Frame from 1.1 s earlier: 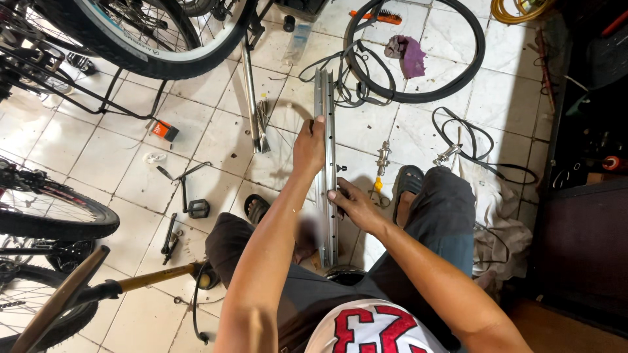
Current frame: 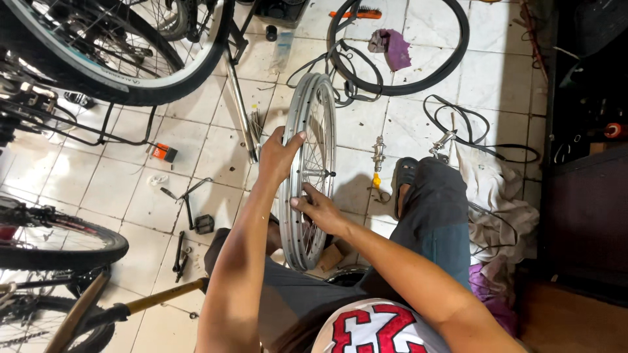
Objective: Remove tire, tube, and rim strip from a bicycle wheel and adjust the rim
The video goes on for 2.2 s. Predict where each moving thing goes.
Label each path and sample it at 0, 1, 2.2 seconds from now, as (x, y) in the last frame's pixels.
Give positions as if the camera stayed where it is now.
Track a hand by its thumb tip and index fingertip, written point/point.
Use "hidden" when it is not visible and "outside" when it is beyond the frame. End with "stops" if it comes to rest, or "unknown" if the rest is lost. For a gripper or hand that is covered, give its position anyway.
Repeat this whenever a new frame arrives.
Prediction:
left hand: (303, 131)/(285, 128) (301, 155)/(286, 137) (296, 155)/(291, 143)
right hand: (296, 197)/(299, 189) (305, 187)/(302, 177) (309, 191)/(305, 182)

